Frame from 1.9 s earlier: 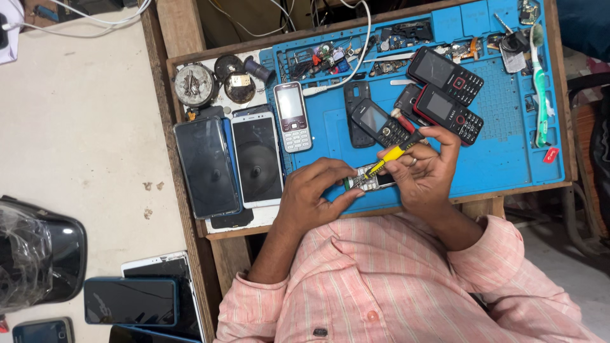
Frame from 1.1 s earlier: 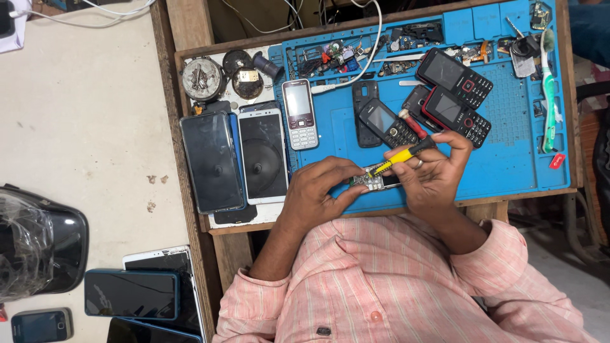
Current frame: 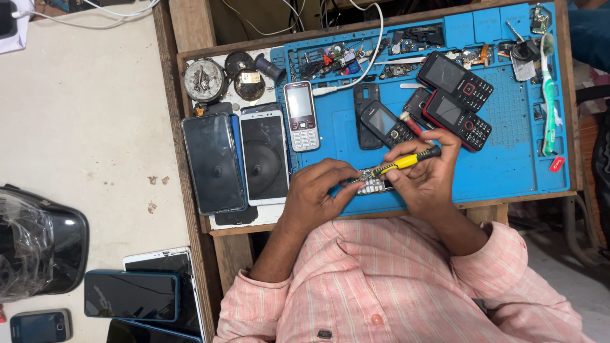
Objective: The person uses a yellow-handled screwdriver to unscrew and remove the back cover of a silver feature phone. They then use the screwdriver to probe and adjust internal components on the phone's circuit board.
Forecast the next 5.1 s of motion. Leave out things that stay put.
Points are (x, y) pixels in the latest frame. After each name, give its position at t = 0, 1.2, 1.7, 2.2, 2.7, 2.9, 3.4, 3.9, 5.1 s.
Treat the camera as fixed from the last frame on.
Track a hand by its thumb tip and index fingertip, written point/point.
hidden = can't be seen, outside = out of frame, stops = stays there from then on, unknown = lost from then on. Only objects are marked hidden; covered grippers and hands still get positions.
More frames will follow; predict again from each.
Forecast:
yellow-handled screwdriver: (404, 162) (402, 162) (406, 160) (390, 173) (388, 161) (389, 161) (385, 161) (385, 160) (398, 133)
left hand: (363, 185)/(356, 174) (356, 180)/(356, 173) (342, 164)/(343, 161) (320, 151)/(327, 160) (323, 153)/(327, 157) (324, 155)/(329, 158) (325, 150)/(329, 153) (324, 149)/(327, 152) (336, 151)/(336, 136)
right hand: (391, 169)/(423, 136) (392, 167)/(417, 142) (399, 163)/(430, 142) (370, 179)/(421, 168) (378, 164)/(417, 149) (378, 165)/(418, 146) (373, 164)/(411, 149) (373, 163)/(411, 150) (397, 131)/(432, 104)

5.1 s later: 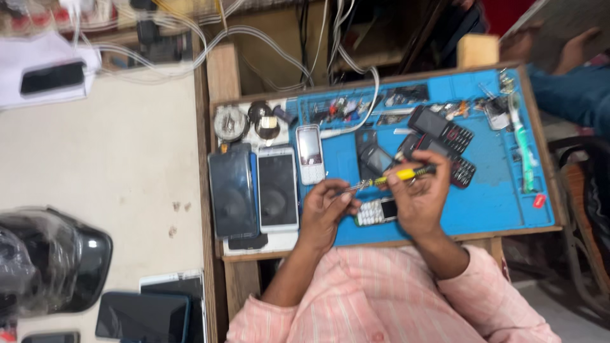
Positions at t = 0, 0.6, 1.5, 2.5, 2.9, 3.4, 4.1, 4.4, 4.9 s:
yellow-handled screwdriver: (393, 177) (393, 183) (389, 176) (386, 174) (383, 170) (384, 172) (385, 171) (386, 172) (541, 172)
left hand: (344, 194)/(345, 184) (340, 192)/(342, 191) (346, 188)/(348, 187) (352, 188)/(352, 189) (349, 186)/(350, 188) (346, 182)/(346, 183) (352, 187)/(355, 188) (350, 188)/(355, 187) (341, 188)/(349, 180)
right hand: (392, 175)/(416, 154) (386, 186)/(411, 163) (373, 187)/(423, 162) (374, 185)/(423, 152) (363, 190)/(418, 149) (363, 193)/(416, 151) (364, 191)/(417, 153) (364, 190)/(421, 157) (448, 160)/(584, 159)

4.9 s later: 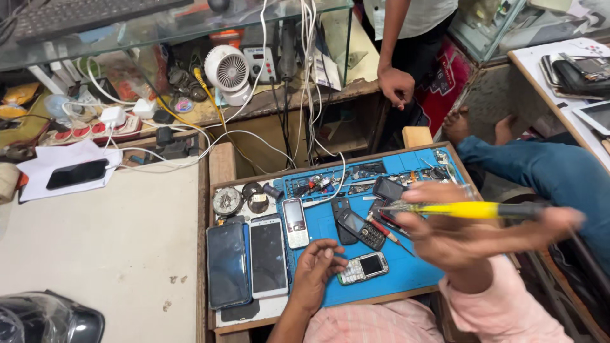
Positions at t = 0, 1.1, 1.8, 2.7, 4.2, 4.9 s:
yellow-handled screwdriver: (462, 210) (397, 255) (394, 264) (377, 268) hidden (361, 265)
left hand: (329, 252)/(335, 245) (359, 278)/(354, 247) (346, 277)/(359, 251) (356, 275)/(359, 250) (338, 266)/(354, 255) (335, 264)/(353, 252)
right hand: (404, 211)/(477, 194) (373, 267)/(405, 240) (377, 277)/(403, 249) (363, 277)/(382, 255) (359, 279)/(369, 264) (355, 285)/(366, 267)

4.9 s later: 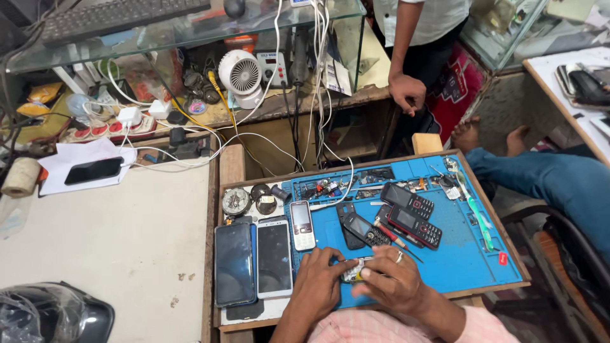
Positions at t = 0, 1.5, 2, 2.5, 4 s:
yellow-handled screwdriver: (361, 275) hidden (396, 232) (400, 228) (372, 260)
silver feature phone with green trim: (360, 270) (360, 267) (365, 265) (351, 268) (321, 235)
left hand: (335, 275)/(354, 261) (335, 272)/(350, 258) (354, 277)/(351, 250) (343, 275)/(339, 257) (327, 251)/(322, 231)
right hand: (355, 296)/(365, 278) (354, 281)/(362, 262) (393, 240)/(414, 213) (395, 232)/(420, 207) (363, 275)/(360, 236)

